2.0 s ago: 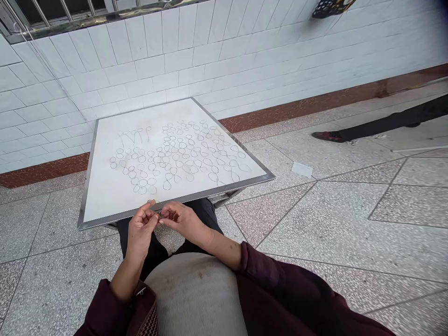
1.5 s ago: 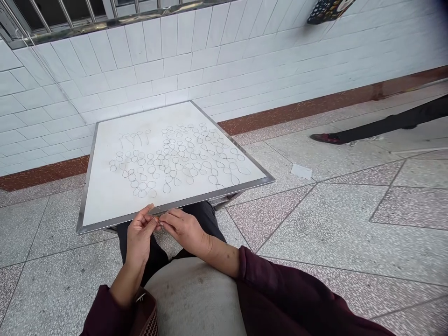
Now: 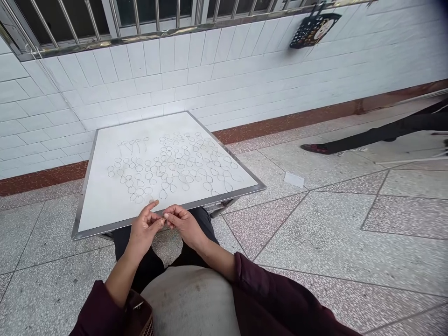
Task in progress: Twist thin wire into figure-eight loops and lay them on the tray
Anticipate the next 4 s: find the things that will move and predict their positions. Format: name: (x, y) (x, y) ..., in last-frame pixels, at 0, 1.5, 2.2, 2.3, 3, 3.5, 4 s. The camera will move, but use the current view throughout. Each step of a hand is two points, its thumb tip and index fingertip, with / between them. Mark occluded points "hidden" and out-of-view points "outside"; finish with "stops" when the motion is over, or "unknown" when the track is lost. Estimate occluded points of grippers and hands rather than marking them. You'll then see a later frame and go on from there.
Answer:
thin wire piece: (163, 217) (168, 225) (162, 225) (162, 225) (165, 228) (164, 223) (153, 216)
left hand: (164, 220)/(159, 203) (167, 228)/(160, 208) (163, 225)/(154, 206) (164, 226)/(155, 207) (168, 230)/(159, 209) (163, 229)/(154, 212) (156, 226)/(148, 211)
right hand: (164, 214)/(165, 216) (167, 216)/(168, 218) (163, 221)/(164, 218) (163, 222)/(164, 219) (163, 222)/(165, 219) (169, 211)/(168, 211) (175, 202)/(168, 206)

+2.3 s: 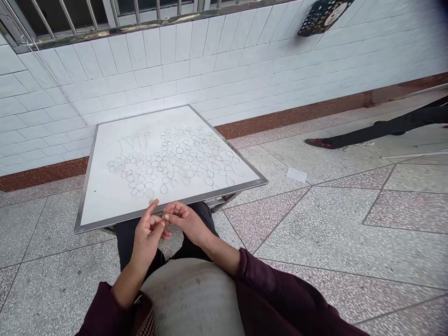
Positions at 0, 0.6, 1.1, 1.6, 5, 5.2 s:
thin wire piece: (163, 218) (166, 221) (166, 217) (154, 210) hidden hidden
thin wire piece: hidden hidden hidden hidden (119, 179) (140, 189)
left hand: (165, 219)/(157, 201) (169, 223)/(160, 203) (164, 222)/(155, 206) (157, 219)/(149, 205) (116, 177)/(105, 169) (135, 188)/(122, 174)
right hand: (164, 215)/(166, 212) (164, 216)/(166, 212) (171, 204)/(169, 205) (177, 195)/(169, 200) unknown

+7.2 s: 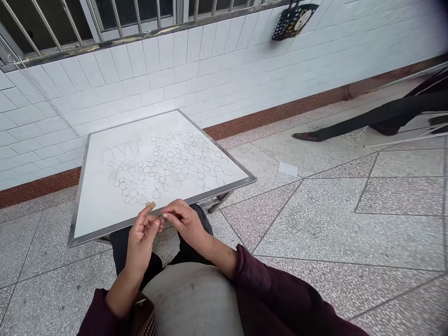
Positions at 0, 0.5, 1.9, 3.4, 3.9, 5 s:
thin wire piece: (161, 217) (160, 215) (153, 222) (151, 211) (151, 207) (155, 206)
left hand: (158, 219)/(153, 204) (152, 214)/(154, 205) (133, 215)/(124, 201) (139, 205)/(127, 193) (148, 204)/(134, 190) (156, 209)/(145, 194)
right hand: (164, 214)/(162, 215) (165, 214)/(164, 216) (165, 224)/(168, 221) (168, 216)/(163, 217) (156, 220)/(159, 214) (161, 215)/(161, 221)

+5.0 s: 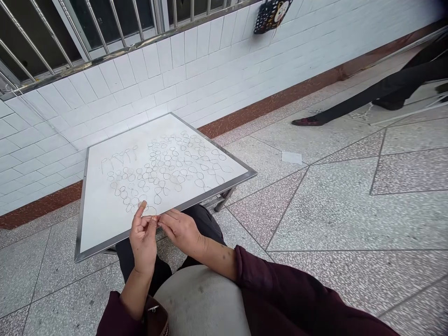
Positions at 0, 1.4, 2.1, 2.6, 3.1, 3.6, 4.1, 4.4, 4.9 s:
thin wire piece: (153, 213) (148, 216) (150, 221) (149, 223) (149, 225) (153, 234) (161, 230) (157, 243) (157, 244)
left hand: (154, 216)/(143, 202) (147, 216)/(133, 204) (141, 216)/(129, 203) (136, 216)/(122, 203) (130, 215)/(116, 204) (125, 216)/(110, 203) (159, 227)/(149, 205) (157, 227)/(151, 208) (161, 228)/(155, 213)
right hand: (161, 221)/(161, 227) (161, 225)/(157, 227) (162, 226)/(157, 227) (163, 226)/(160, 229) (166, 226)/(164, 230) (179, 225)/(179, 230) (159, 217)/(162, 220) (161, 218)/(159, 216) (158, 226)/(160, 225)

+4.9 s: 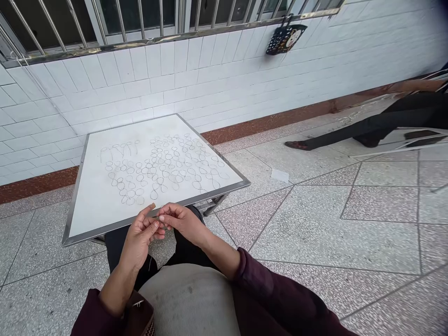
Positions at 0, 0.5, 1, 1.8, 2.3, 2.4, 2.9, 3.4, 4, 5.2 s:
thin wire piece: (154, 234) (156, 235) (157, 235) (155, 237) (155, 239) (155, 238) (158, 224) (159, 205) (154, 211) (143, 208)
left hand: (160, 220)/(154, 205) (163, 225)/(159, 208) (164, 225)/(159, 207) (162, 223)/(160, 208) (163, 225)/(165, 216) (165, 224)/(165, 214) (167, 221)/(163, 208) (163, 220)/(158, 204) (158, 215)/(152, 201) (144, 207)/(139, 199)
right hand: (158, 217)/(159, 217) (158, 220)/(160, 222) (159, 219)/(159, 220) (156, 220)/(157, 221) (158, 223)/(157, 226) (159, 222)/(158, 225) (162, 216)/(161, 218) (162, 208)/(162, 207) (156, 211)/(156, 208) (147, 220)/(152, 216)

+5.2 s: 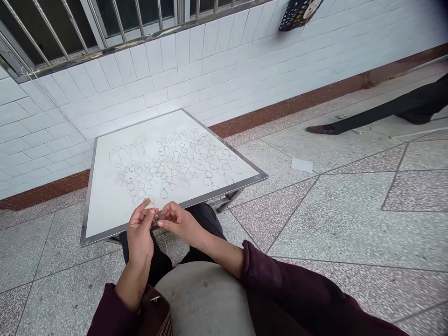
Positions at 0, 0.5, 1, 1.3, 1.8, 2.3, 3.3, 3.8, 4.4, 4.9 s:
thin wire piece: (153, 209) (153, 210) (152, 209) (151, 213) (143, 226) (147, 232) (144, 219) (134, 214) (150, 218) (148, 225)
left hand: (154, 208)/(149, 200) (153, 208)/(147, 200) (154, 210)/(144, 198) (150, 210)/(140, 199) (134, 210)/(125, 202) (134, 211)/(124, 201) (147, 215)/(150, 206) (138, 211)/(144, 204) (136, 213)/(137, 203) (137, 211)/(133, 202)
right hand: (157, 221)/(163, 216) (154, 218)/(157, 221) (154, 220)/(159, 224) (154, 223)/(158, 227) (151, 240)/(157, 243) (157, 250)/(164, 251) (160, 230)/(162, 234) (156, 231)/(159, 235) (162, 226)/(160, 230) (159, 232)/(161, 239)

